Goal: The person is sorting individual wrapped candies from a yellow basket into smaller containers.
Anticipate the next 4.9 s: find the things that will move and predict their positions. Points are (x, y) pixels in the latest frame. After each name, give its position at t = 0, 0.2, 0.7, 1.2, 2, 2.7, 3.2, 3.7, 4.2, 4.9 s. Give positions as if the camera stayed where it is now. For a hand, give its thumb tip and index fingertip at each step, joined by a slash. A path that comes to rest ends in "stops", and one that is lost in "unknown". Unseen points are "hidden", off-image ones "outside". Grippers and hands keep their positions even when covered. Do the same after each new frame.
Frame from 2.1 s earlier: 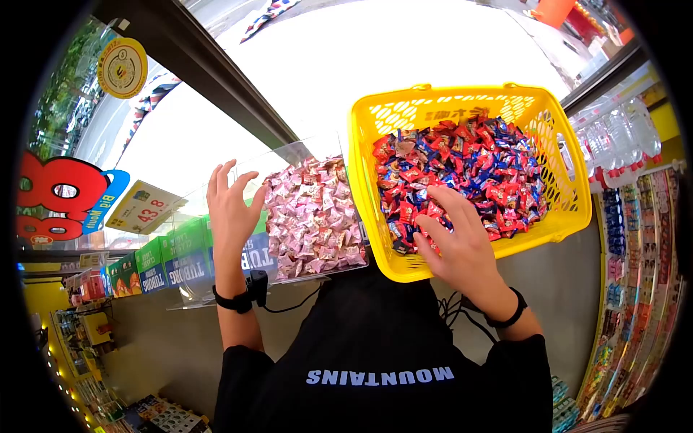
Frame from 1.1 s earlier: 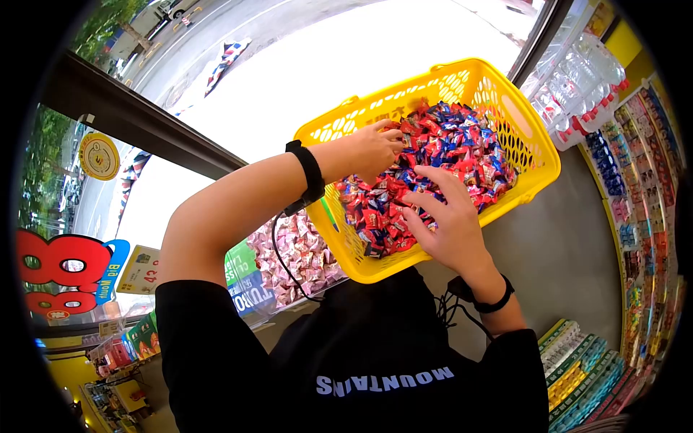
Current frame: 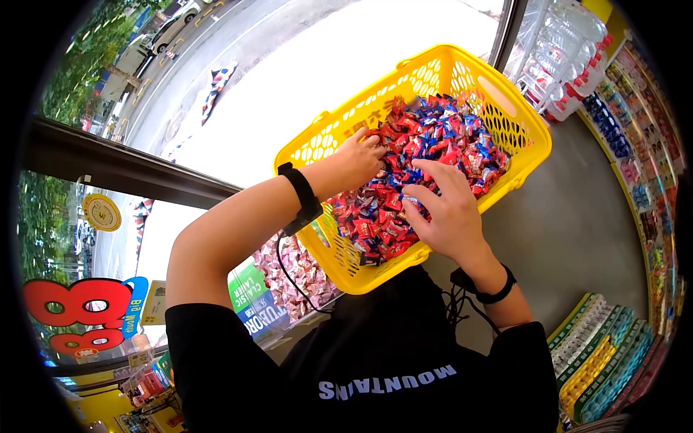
pink wrapped candy: hidden hidden (338, 253) (311, 283) hidden hidden hidden hidden hidden hidden
pink wrapped candy: hidden hidden hidden hidden (300, 193) (348, 180) (293, 242) (288, 279) hidden hidden
left hand: (363, 175)/(366, 169) (352, 191)/(354, 185) (327, 256)/(324, 253) (308, 292)/(302, 276) (271, 276)/(261, 270) (267, 271)/(260, 263) (267, 272)/(261, 264) (293, 294)/(280, 279) (283, 280)/(278, 274) (272, 278)/(264, 266)
right hand: (410, 203)/(411, 190) (410, 205)/(414, 194) (351, 258)/(347, 244) (313, 282)/(302, 275) (337, 224)/(327, 208) (349, 184)/(352, 177) (298, 244)/(297, 237) (295, 282)/(293, 279) (304, 277)/(295, 272) (302, 286)/(290, 278)

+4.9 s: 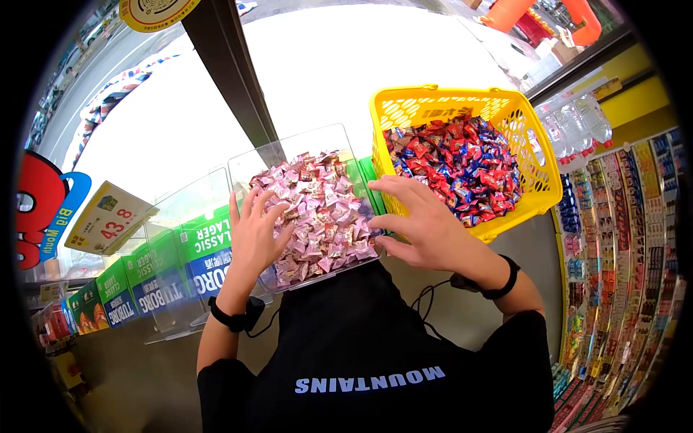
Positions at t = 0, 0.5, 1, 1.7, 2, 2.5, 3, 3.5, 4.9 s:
pink wrapped candy: hidden hidden hidden (427, 153) (438, 159) (432, 198) (367, 251) hidden hidden
left hand: (286, 225)/(280, 207) (287, 224)/(282, 205) (292, 225)/(287, 207) (291, 226)/(287, 209) (291, 225)/(287, 208) (289, 230)/(288, 211) (349, 255)/(354, 246) (314, 236)/(309, 232) (393, 156)/(398, 147)
right hand: (382, 239)/(376, 225) (439, 162)/(434, 145) (435, 159)/(437, 148) (432, 159)/(431, 151) (441, 163)/(444, 155) (439, 200)/(441, 195) (376, 255)/(381, 243) (404, 235)/(411, 227) (477, 202)/(481, 194)

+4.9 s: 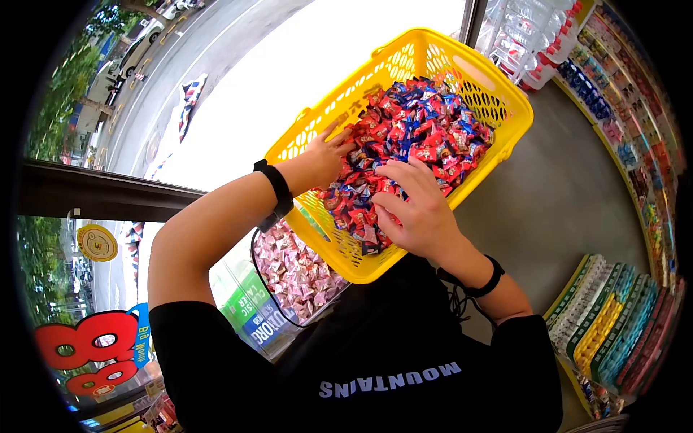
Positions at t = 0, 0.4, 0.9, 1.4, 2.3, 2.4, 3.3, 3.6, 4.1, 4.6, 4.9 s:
pink wrapped candy: hidden hidden hidden hidden hidden hidden hidden hidden (340, 160) (381, 171) (384, 187)
left hand: (327, 184)/(330, 171) (347, 175)/(345, 159) (345, 172)/(343, 163) (345, 169)/(343, 157) (330, 256)/(330, 236) (324, 265)/(321, 249) (282, 276)/(272, 264) (267, 274)/(263, 267) stops
right hand: (381, 210)/(381, 200) (381, 207)/(381, 198) (382, 205)/(384, 196) (386, 202)/(386, 194) (347, 246)/(341, 232) (334, 258)/(327, 246) (361, 184)/(348, 161) (351, 168)/(337, 145) (343, 164)/(350, 153) (382, 174)/(391, 162) (390, 190)/(396, 180)

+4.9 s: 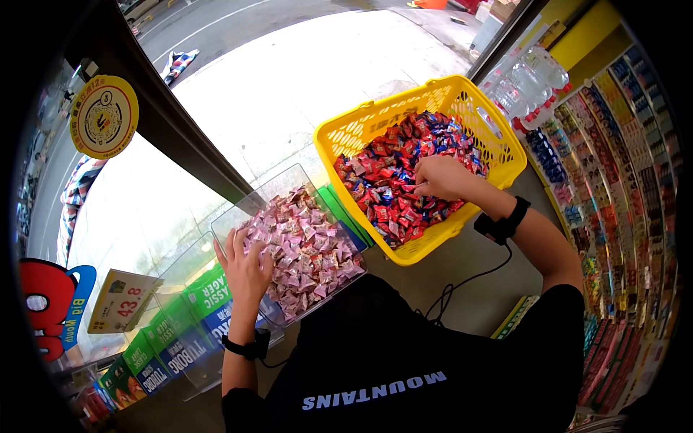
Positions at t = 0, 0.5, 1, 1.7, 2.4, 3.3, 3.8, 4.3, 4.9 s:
pink wrapped candy: (410, 191) (406, 208) hidden hidden hidden hidden hidden hidden hidden
pink wrapped candy: hidden hidden hidden hidden (357, 165) (337, 268) hidden hidden hidden
left hand: (265, 254)/(262, 249) (283, 257)/(283, 243) (328, 270)/(329, 259) (324, 274)/(325, 264) (295, 273)/(290, 273) (331, 280)/(322, 262) (334, 275)/(336, 266) (334, 275)/(335, 267) (281, 271)/(277, 262)
right hand: (417, 194)/(421, 188) (406, 211)/(387, 182) (342, 272)/(311, 269) (343, 265)/(347, 261) (361, 174)/(372, 165) (352, 267)/(346, 256) (357, 270)/(357, 262) (364, 271)/(361, 258) (388, 155)/(388, 147)

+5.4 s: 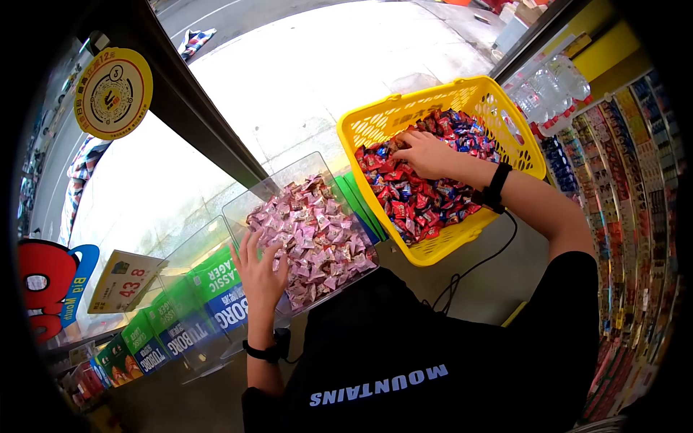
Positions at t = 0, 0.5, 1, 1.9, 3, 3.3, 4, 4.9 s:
pink wrapped candy: hidden hidden hidden (403, 161) (336, 278) hidden hidden hidden
left hand: (281, 258)/(279, 248) (281, 256)/(277, 245) (283, 254)/(279, 247) (281, 255)/(277, 248) (328, 288)/(330, 273) (321, 279)/(327, 269) (322, 274)/(321, 270) (308, 272)/(307, 267)
right hand: (412, 164)/(394, 158) (415, 154)/(422, 142) (396, 188)/(388, 160) (404, 163)/(407, 159) (348, 285)/(349, 277) (348, 278)/(347, 268) (368, 263)/(369, 251) (417, 218)/(416, 209)

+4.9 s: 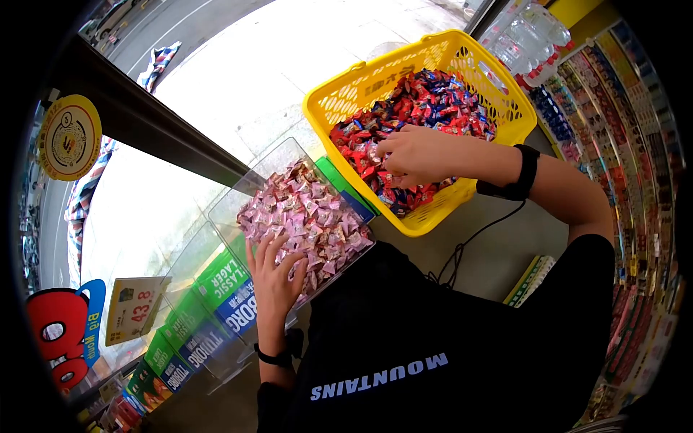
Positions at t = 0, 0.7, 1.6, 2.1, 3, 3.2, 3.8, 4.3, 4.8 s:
pink wrapped candy: (376, 154) (335, 263) hidden hidden hidden hidden hidden hidden hidden
pink wrapped candy: hidden hidden hidden hidden hidden hidden hidden (371, 155) (392, 183)
left hand: (302, 261)/(299, 257) (332, 271)/(331, 253) (322, 257)/(318, 251) (320, 250)/(310, 244) (374, 235)/(369, 207) (380, 235)/(376, 216) (337, 244)/(332, 245) (318, 256)/(312, 248) (323, 263)/(317, 251)
right hand: (404, 186)/(402, 176) (345, 266)/(342, 256) (365, 251)/(362, 239) (490, 136)/(490, 122) (405, 219)/(405, 205) (394, 227)/(389, 209) (400, 214)/(393, 191) (375, 158)/(376, 145) (392, 184)/(402, 176)

